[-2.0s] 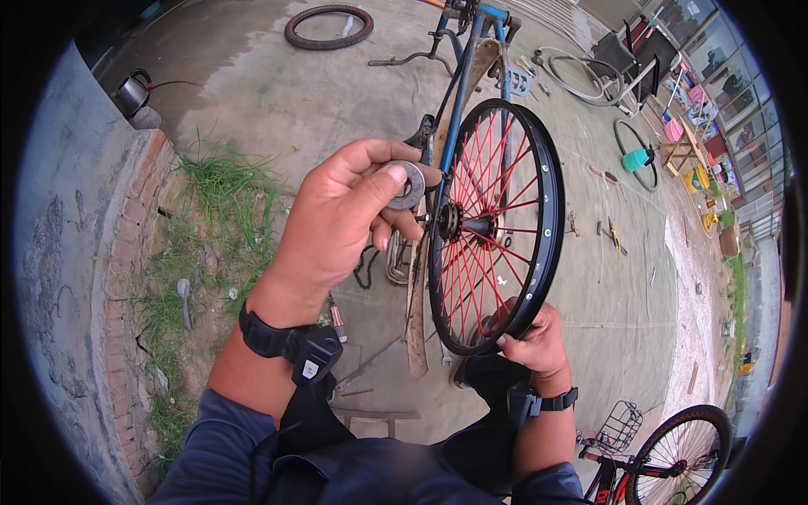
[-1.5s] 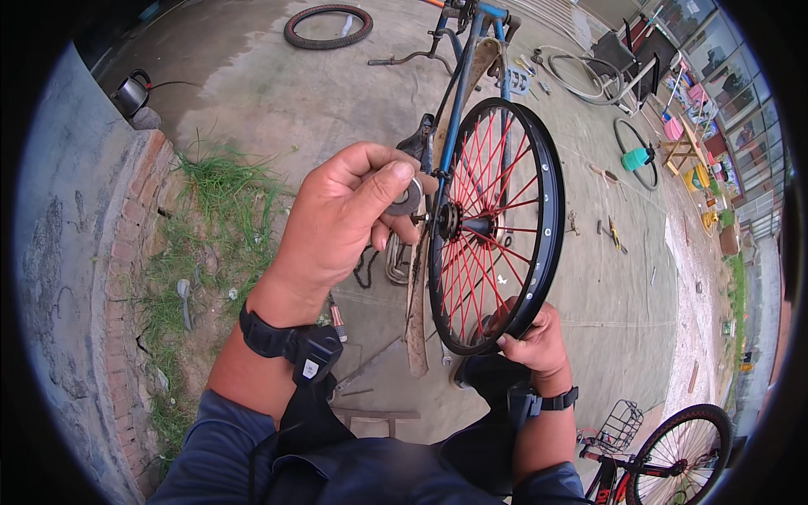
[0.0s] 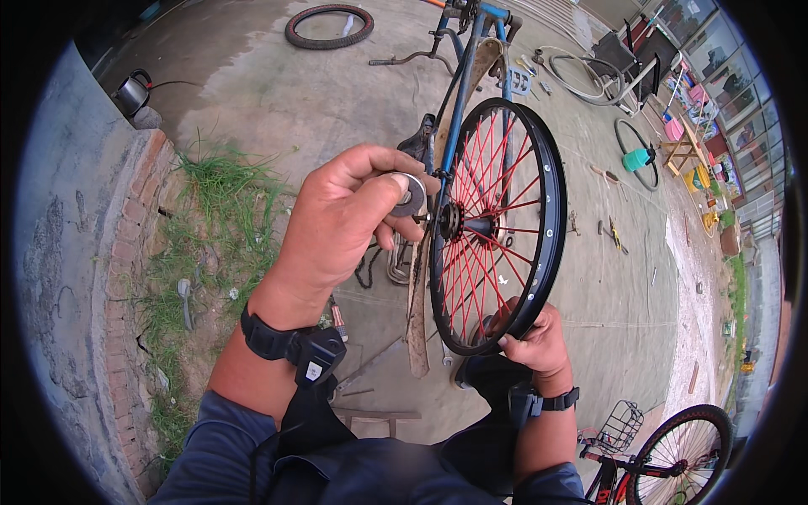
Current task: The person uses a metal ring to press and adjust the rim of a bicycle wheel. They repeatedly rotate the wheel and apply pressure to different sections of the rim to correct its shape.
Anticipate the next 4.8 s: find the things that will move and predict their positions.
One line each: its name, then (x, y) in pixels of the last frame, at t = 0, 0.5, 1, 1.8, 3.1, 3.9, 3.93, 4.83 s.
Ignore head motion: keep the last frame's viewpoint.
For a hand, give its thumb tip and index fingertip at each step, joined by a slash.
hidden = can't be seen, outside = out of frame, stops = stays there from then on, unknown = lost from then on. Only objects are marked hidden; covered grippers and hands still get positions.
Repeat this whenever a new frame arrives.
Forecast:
round metal ring spoke wrench: (405, 194) (400, 175) (400, 176) (403, 176) (438, 235) (469, 313) (469, 314) (464, 291)
left hand: (390, 178)/(416, 165) (377, 174)/(405, 142) (382, 172)/(407, 140) (389, 177)/(406, 144) (440, 247)/(448, 209) (463, 300)/(463, 320) (464, 301)/(463, 322) (455, 289)/(465, 293)

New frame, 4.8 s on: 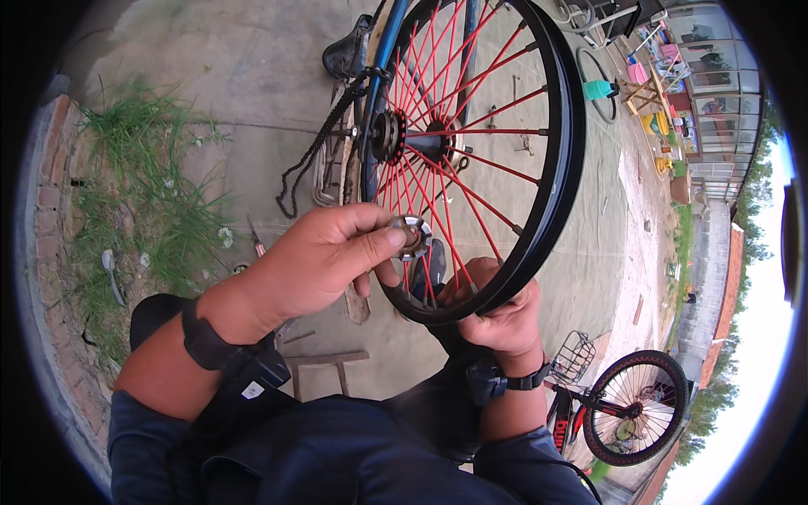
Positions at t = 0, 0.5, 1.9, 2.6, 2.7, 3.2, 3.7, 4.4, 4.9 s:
round metal ring spoke wrench: (409, 237) (421, 263) (435, 276) (443, 281) (444, 282) (431, 273) (430, 284) (425, 279) (425, 280)
left hand: (396, 237)/(410, 238) (414, 271)/(427, 250) (428, 293)/(440, 271) (439, 286)/(446, 275) (439, 287)/(447, 276) (425, 291)/(436, 265) (425, 302)/(441, 273) (414, 292)/(433, 268) (411, 289)/(431, 262)
right hand: (454, 297)/(468, 303) (453, 304)/(466, 299) (446, 315)/(452, 298) (445, 318)/(447, 299) (445, 317)/(447, 298) (441, 316)/(452, 303) (441, 316)/(451, 291) (435, 316)/(457, 275) (435, 315)/(455, 275)

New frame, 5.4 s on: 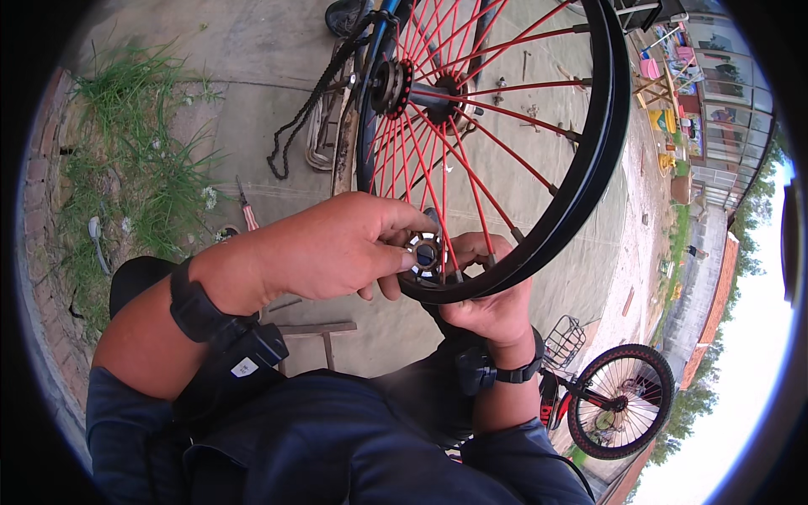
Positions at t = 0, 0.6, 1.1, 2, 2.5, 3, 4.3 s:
round metal ring spoke wrench: (424, 255) (417, 244) (413, 245) (409, 243) (405, 230) (420, 256) (436, 257)
left hand: (406, 260)/(436, 241) (396, 253)/(427, 225) (389, 252)/(425, 227) (390, 243)/(410, 220) (394, 218)/(408, 210) (414, 242)/(421, 235) (434, 254)/(437, 242)
right hand: (429, 293)/(453, 244) (430, 292)/(450, 247) (429, 293)/(448, 247) (436, 288)/(450, 276) (431, 289)/(447, 246) (435, 291)/(443, 274) (426, 285)/(455, 231)

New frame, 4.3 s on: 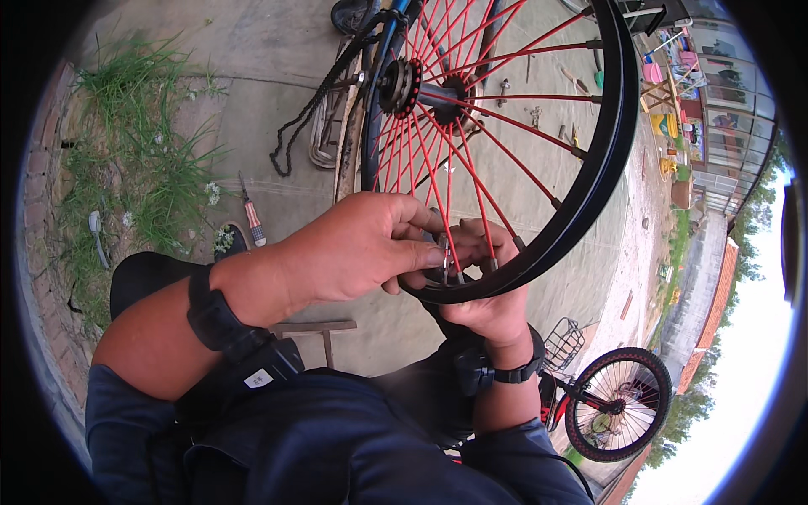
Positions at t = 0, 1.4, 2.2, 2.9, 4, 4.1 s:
left hand: (439, 254)/(442, 242) (446, 254)/(444, 245) (443, 272)/(438, 253) (442, 274)/(440, 256) (416, 265)/(421, 245) (419, 267)/(423, 251)
right hand: (430, 284)/(459, 231) (433, 289)/(451, 233) (433, 291)/(449, 247) (431, 289)/(449, 241) (428, 290)/(467, 237) (428, 292)/(467, 239)

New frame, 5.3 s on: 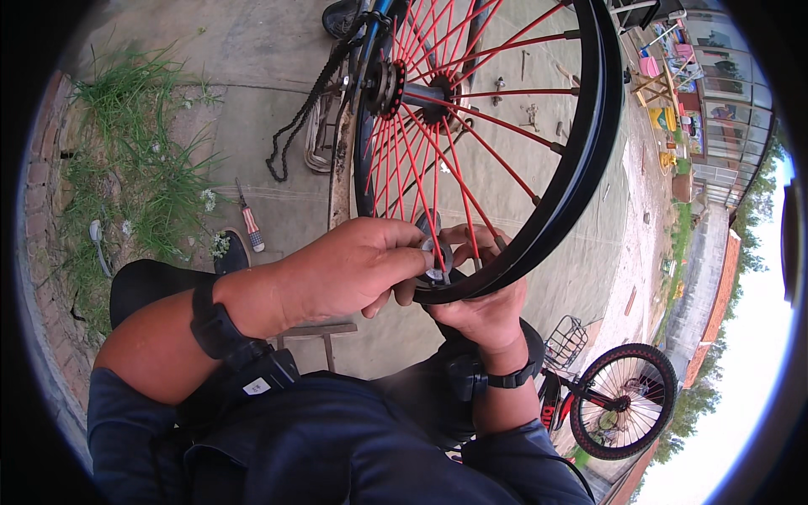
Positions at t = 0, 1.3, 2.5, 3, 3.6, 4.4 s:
round metal ring spoke wrench: (434, 261) (426, 262) (421, 255) (403, 226) (428, 253) (420, 225)
left hand: (428, 258)/(425, 280) (415, 252)/(423, 271) (412, 247)/(408, 265) (391, 225)/(398, 238) (412, 246)/(394, 254) (411, 220)/(403, 240)

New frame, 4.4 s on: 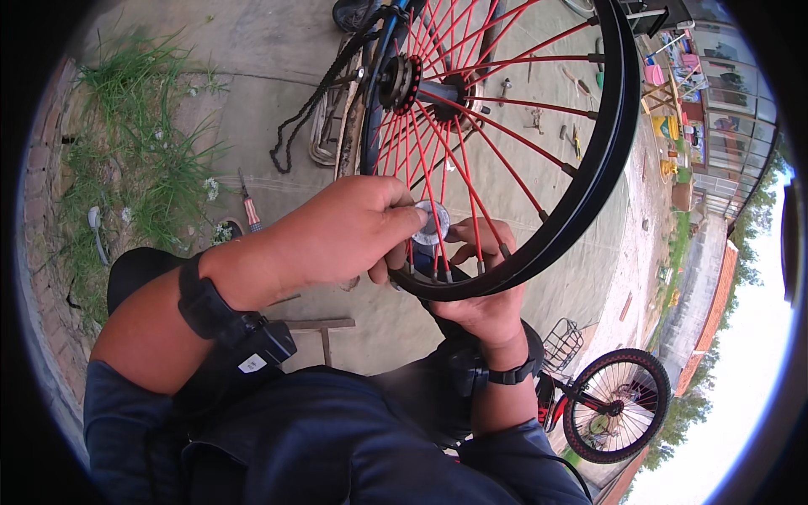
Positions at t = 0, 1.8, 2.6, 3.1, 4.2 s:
round metal ring spoke wrench: (428, 222) hidden (394, 183) (393, 180) (383, 167)
right hand: (424, 290)/(452, 233) (420, 292)/(429, 254) stops

